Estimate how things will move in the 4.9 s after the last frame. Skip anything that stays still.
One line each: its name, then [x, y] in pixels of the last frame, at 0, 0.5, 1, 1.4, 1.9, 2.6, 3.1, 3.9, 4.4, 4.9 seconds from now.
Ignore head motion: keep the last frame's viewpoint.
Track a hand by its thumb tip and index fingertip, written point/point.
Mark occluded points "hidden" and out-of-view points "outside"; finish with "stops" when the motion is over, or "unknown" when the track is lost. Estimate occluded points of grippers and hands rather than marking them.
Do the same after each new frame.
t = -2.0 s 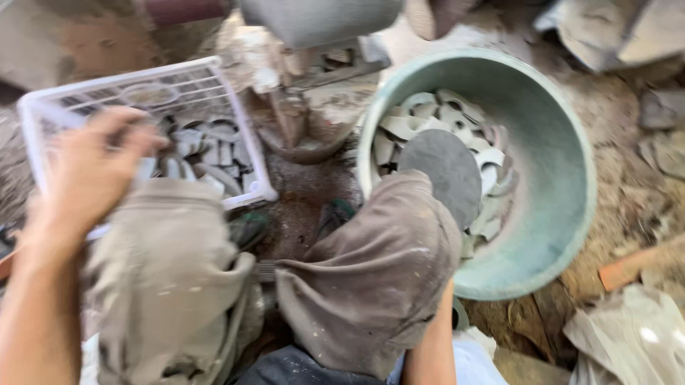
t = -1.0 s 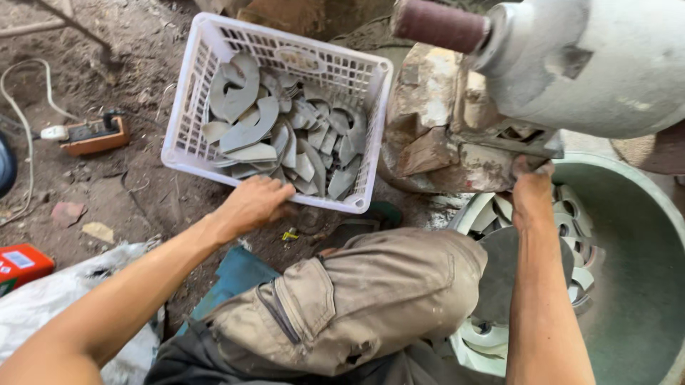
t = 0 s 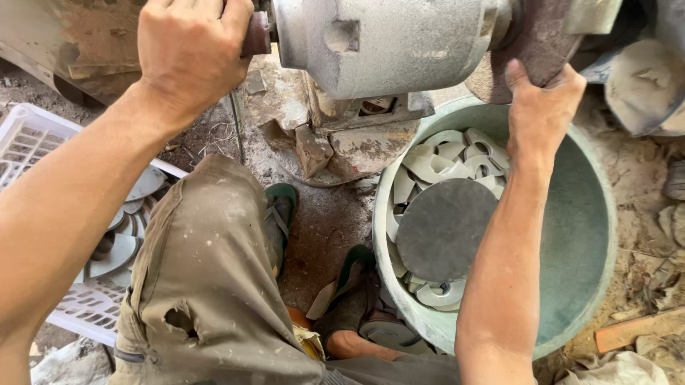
gray bench grinder: [385, 45] [348, 58] [339, 64] [377, 81] stops
large abrasive disc: [449, 230] [449, 230] [449, 230] [435, 218] [430, 215] [555, 231] [520, 203] [507, 197] [512, 193] [516, 193]
right hand: [508, 59]/[516, 53] [451, 112]/[462, 104] [399, 155]/[426, 145] [461, 218]/[474, 214] [433, 243]/[433, 249] [547, 270]/[546, 255] [590, 239]/[601, 246] [535, 240]/[543, 227] [542, 238]/[553, 227] [547, 238]/[563, 226]

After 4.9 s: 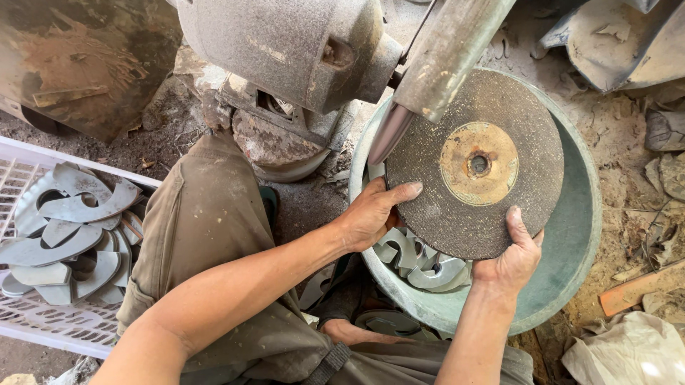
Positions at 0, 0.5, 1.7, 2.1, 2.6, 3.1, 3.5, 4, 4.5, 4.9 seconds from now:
large abrasive disc: [477, 165] [478, 163] [484, 160] [484, 157] [480, 161] [481, 155] [484, 155] [488, 153] stops
left hand: [415, 186]/[421, 184] [416, 180]/[408, 183] [426, 178]/[424, 177] [425, 176]/[421, 173] [422, 183]/[425, 173] [429, 183]/[433, 171] [430, 181]/[428, 173] [432, 176]/[432, 173] [436, 173]/[432, 172] [434, 169]/[430, 168]
right hand: [515, 211]/[536, 197] [516, 210]/[534, 197] [509, 215]/[531, 209] [507, 213]/[528, 207] [550, 190]/[545, 177] [537, 179]/[547, 161] [540, 177]/[548, 160] [542, 179]/[553, 161] [543, 185]/[558, 168] [538, 187]/[553, 172]

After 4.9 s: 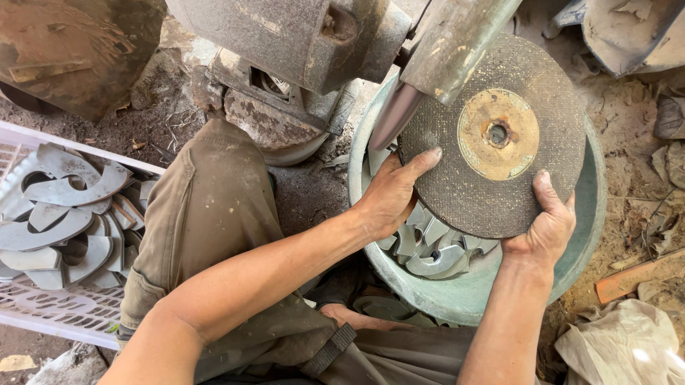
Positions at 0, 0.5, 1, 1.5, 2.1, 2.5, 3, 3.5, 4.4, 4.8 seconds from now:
large abrasive disc: [496, 135] [493, 137] [492, 139] [493, 140] [493, 141] [497, 137] [502, 147] [496, 144] stops
left hand: [435, 156]/[429, 153] [432, 154]/[430, 151] [432, 154]/[431, 149] [433, 155]/[429, 150] [434, 154]/[431, 148] [438, 158]/[437, 150] [444, 164]/[436, 152] [443, 166]/[445, 151] [440, 163]/[438, 152] [439, 162]/[436, 151]
right hand: [544, 174]/[559, 157] [537, 179]/[553, 165] [532, 186]/[550, 175] [529, 190]/[550, 178] [522, 197]/[543, 192] [519, 200]/[540, 201] [561, 172]/[572, 152] [553, 169]/[563, 149] [547, 175]/[560, 156] [542, 183]/[558, 168]

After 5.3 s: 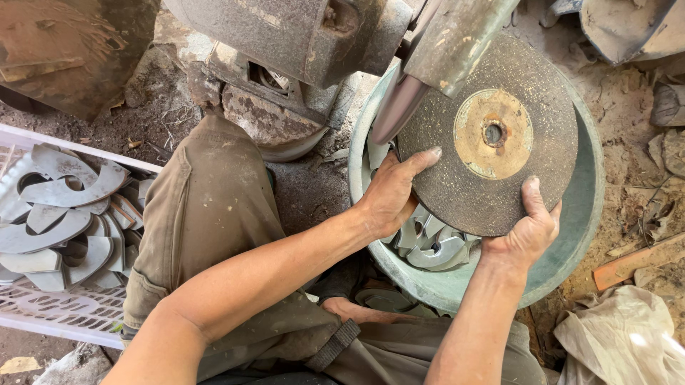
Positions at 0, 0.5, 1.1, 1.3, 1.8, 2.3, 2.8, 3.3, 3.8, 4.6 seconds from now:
left hand: [435, 156]/[427, 144] [436, 154]/[436, 141] [442, 164]/[449, 151] [440, 161]/[446, 150] [438, 158]/[441, 144] [435, 154]/[436, 143] [434, 152]/[433, 142] [436, 152]/[429, 142] [437, 149]/[440, 141] [441, 163]/[448, 152]
right hand: [535, 182]/[554, 171] [526, 185]/[548, 177] [552, 164]/[565, 146] [550, 161]/[561, 142] [551, 158]/[562, 139] [549, 162]/[564, 145] [544, 171]/[560, 154] [542, 176]/[558, 162] [540, 178]/[559, 168] [543, 166]/[556, 145]

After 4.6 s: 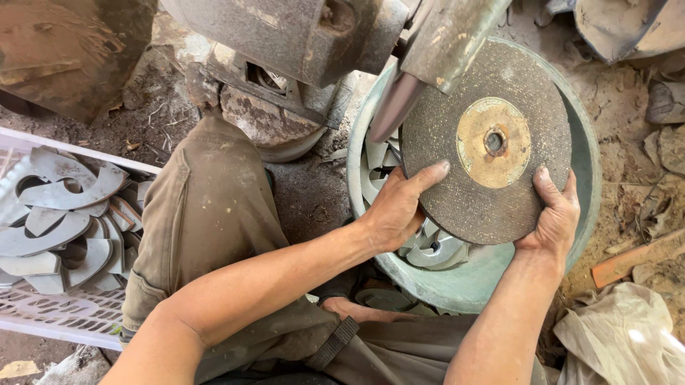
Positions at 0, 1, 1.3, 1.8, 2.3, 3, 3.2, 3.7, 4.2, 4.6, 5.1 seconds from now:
large abrasive disc: [491, 142] [491, 139] [491, 138] [491, 139] [493, 134] [490, 137] [491, 132] [493, 133] [495, 132] [502, 133] [497, 130]
left hand: [442, 167]/[448, 156] [435, 162]/[438, 151] [435, 160]/[432, 150] [436, 159]/[434, 149] [438, 160]/[435, 147] [442, 167]/[447, 155] [440, 162]/[441, 154] [436, 159]/[440, 151] stops
right hand: [541, 170]/[553, 149] [540, 173]/[560, 153] [539, 178]/[559, 161] [531, 187]/[554, 174] [524, 192]/[548, 186] [542, 165]/[569, 143] [541, 164]/[570, 141] [538, 176]/[573, 163] [532, 183]/[570, 176] [538, 197]/[570, 203] [545, 162]/[573, 138]

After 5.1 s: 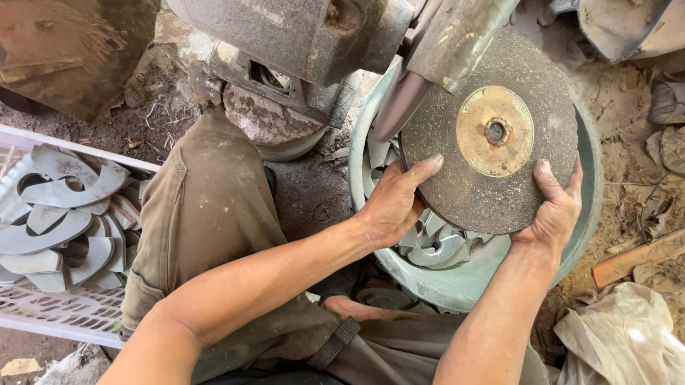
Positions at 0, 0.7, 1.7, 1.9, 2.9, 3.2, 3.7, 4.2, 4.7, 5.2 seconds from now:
right hand: [541, 164]/[570, 140] [537, 169]/[570, 150] [520, 186]/[559, 183] [531, 194]/[558, 194] [538, 177]/[564, 161] [531, 184]/[559, 171] [516, 187]/[548, 183] [512, 202]/[543, 217] [542, 174]/[562, 154] [538, 176]/[560, 159]

